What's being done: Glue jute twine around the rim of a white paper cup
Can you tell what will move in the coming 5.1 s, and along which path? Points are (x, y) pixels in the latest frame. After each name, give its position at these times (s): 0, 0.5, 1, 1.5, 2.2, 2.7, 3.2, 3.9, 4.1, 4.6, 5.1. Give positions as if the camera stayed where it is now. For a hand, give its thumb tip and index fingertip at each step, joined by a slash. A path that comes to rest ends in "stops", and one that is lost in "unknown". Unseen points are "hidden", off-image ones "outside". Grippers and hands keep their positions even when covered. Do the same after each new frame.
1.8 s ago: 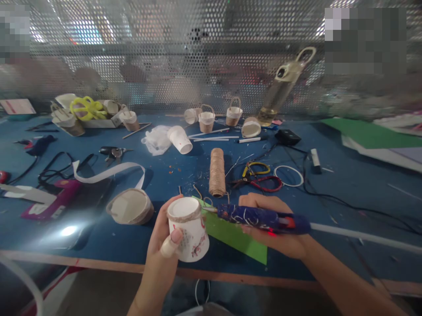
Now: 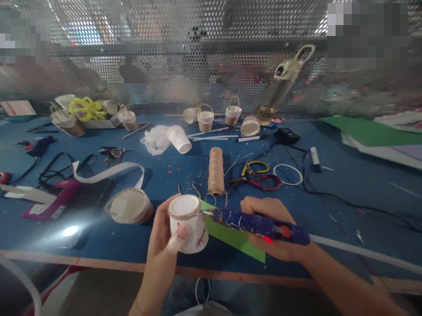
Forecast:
white printed paper cup with twine rim: (188, 224) (188, 226) (189, 224) (188, 225) (197, 233) (199, 233) (199, 235) (202, 239) (202, 239) (205, 235) (197, 225)
blue hot glue gun: (260, 226) (259, 224) (259, 225) (256, 220) (261, 204) (251, 214) (249, 206) (245, 207) (248, 211) (250, 211) (254, 205)
left hand: (187, 220)/(179, 199) (180, 217)/(181, 199) (189, 219)/(186, 195) (188, 219)/(184, 196) (197, 226)/(193, 205) (197, 225)/(196, 207) (198, 227)/(198, 208) (202, 230)/(204, 210) (200, 229)/(205, 210) (201, 224)/(199, 207) (201, 223)/(190, 201)
right hand: (244, 230)/(260, 226) (245, 225)/(258, 224) (244, 227)/(257, 227) (245, 227)/(259, 224) (229, 212)/(241, 206) (224, 233)/(233, 216) (223, 223)/(235, 212) (220, 227)/(231, 211) (222, 227)/(230, 213) (225, 229)/(232, 213) (226, 216)/(234, 208)

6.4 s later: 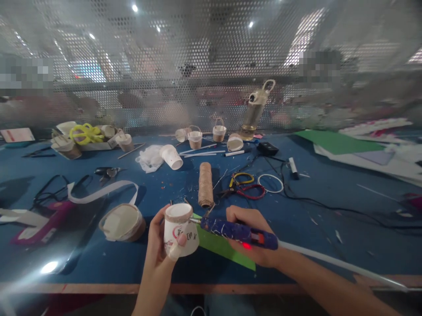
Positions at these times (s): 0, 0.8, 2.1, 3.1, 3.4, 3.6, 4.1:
white printed paper cup with twine rim: (181, 230) (179, 232) (187, 241) (195, 247) (197, 241) (198, 241) (192, 241)
blue hot glue gun: (238, 233) (237, 228) (234, 216) (232, 211) (232, 209) (231, 213) (241, 221)
left hand: (183, 227)/(168, 209) (183, 228)/(168, 209) (190, 238)/(174, 209) (193, 238)/(184, 212) (198, 234)/(187, 209) (205, 236)/(189, 208) (195, 235)/(181, 210)
right hand: (228, 237)/(241, 233) (233, 235)/(243, 231) (212, 237)/(220, 222) (210, 233)/(221, 222) (210, 227)/(223, 219) (210, 230)/(223, 219) (223, 230)/(231, 225)

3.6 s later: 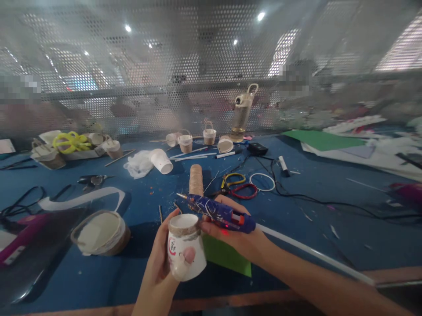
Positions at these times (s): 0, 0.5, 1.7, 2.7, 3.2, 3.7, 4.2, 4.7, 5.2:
white printed paper cup with twine rim: (186, 247) (179, 248) (175, 252) (174, 257) (174, 256) (174, 254) (175, 254) (177, 256) (180, 257)
blue hot glue gun: (220, 212) (231, 221) (243, 236) (242, 229) (242, 225) (225, 217) (224, 217) (224, 218) (223, 223)
left hand: (192, 239)/(177, 212) (181, 240)/(168, 214) (173, 243)/(158, 218) (171, 244)/(161, 220) (169, 243)/(164, 219) (164, 238)/(168, 216) (165, 238)/(168, 216) (168, 241)/(171, 218) (171, 241)/(173, 218)
right hand: (197, 233)/(212, 221) (212, 232)/(222, 226) (231, 246)/(241, 241) unknown

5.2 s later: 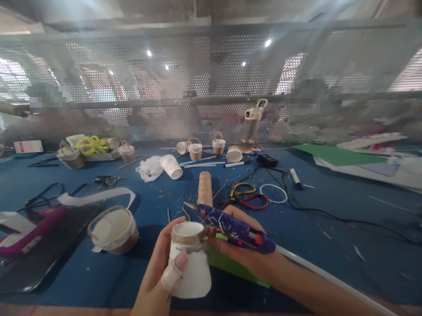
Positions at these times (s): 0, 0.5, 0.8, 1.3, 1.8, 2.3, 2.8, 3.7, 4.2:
white printed paper cup with twine rim: (190, 260) (189, 257) (189, 258) (188, 260) (190, 258) (199, 254) (197, 258) (185, 260) (183, 259)
blue hot glue gun: (235, 228) (241, 225) (249, 226) (257, 227) (240, 218) (236, 218) (237, 224) (256, 230) (252, 231)
spool of jute twine: (205, 191) (205, 191) (205, 191) (205, 191) (205, 191) (205, 191) (205, 191) (202, 197) (171, 201)
left hand: (184, 241)/(183, 221) (183, 242)/(181, 221) (183, 242)/(181, 220) (182, 243)/(180, 221) (183, 239)/(184, 219) (186, 235)/(191, 219) (198, 250)/(189, 219) (178, 238)/(177, 219) (174, 241)/(176, 221)
right hand: (207, 244)/(217, 233) (213, 249)/(225, 236) (219, 254)/(230, 236) (220, 246)/(233, 235) (211, 231)/(223, 225) (210, 236)/(222, 227) (211, 242)/(224, 231) (220, 240)/(236, 235) (223, 237)/(241, 238)

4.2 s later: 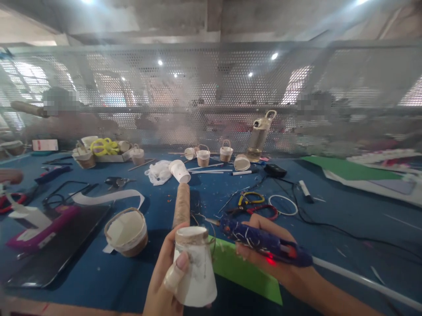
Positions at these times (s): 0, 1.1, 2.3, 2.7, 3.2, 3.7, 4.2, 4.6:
white printed paper cup with twine rim: (194, 266) (194, 260) (194, 264) (201, 263) (205, 262) (209, 271) (212, 269) (205, 267)
blue hot glue gun: (265, 242) (269, 261) (261, 243) (253, 233) (276, 230) (266, 231) (258, 231) (261, 237)
left hand: (187, 246)/(186, 226) (195, 246)/(179, 226) (190, 247)/(180, 227) (194, 245)/(189, 226) (202, 247)/(186, 225) (205, 253)/(194, 227) (206, 255)/(201, 229) (215, 260)/(197, 225)
right hand: (236, 246)/(254, 249) (257, 267)/(273, 260) (249, 254)/(265, 254) (229, 257)/(228, 234) (238, 241)/(237, 231) (230, 244)/(235, 232) (227, 256)/(233, 233) (228, 251)/(233, 234)

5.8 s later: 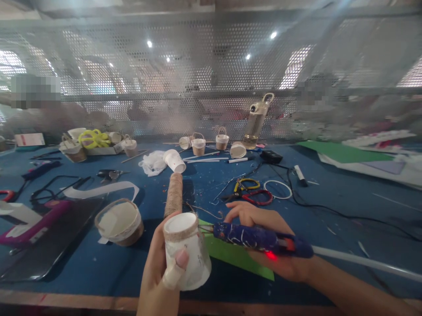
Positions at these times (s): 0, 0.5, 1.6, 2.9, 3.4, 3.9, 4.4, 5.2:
white printed paper cup with twine rim: (186, 251) (185, 248) (186, 252) (197, 253) (202, 257) (204, 254) (203, 251) (185, 249)
blue hot glue gun: (262, 240) (263, 244) (257, 221) (258, 211) (249, 213) (247, 213) (250, 215) (253, 224)
left hand: (186, 240)/(178, 215) (189, 237)/(175, 216) (180, 238)/(182, 214) (196, 240)/(186, 215) (202, 245)/(191, 216) (204, 244)/(197, 219) (207, 244)/(189, 218) (181, 238)/(178, 213)
right hand: (242, 247)/(256, 243) (245, 251)/(261, 243) (235, 228)/(248, 234) (224, 233)/(235, 224) (220, 237)/(231, 223) (220, 238)/(231, 223) (220, 237)/(232, 223) (225, 239)/(235, 229)

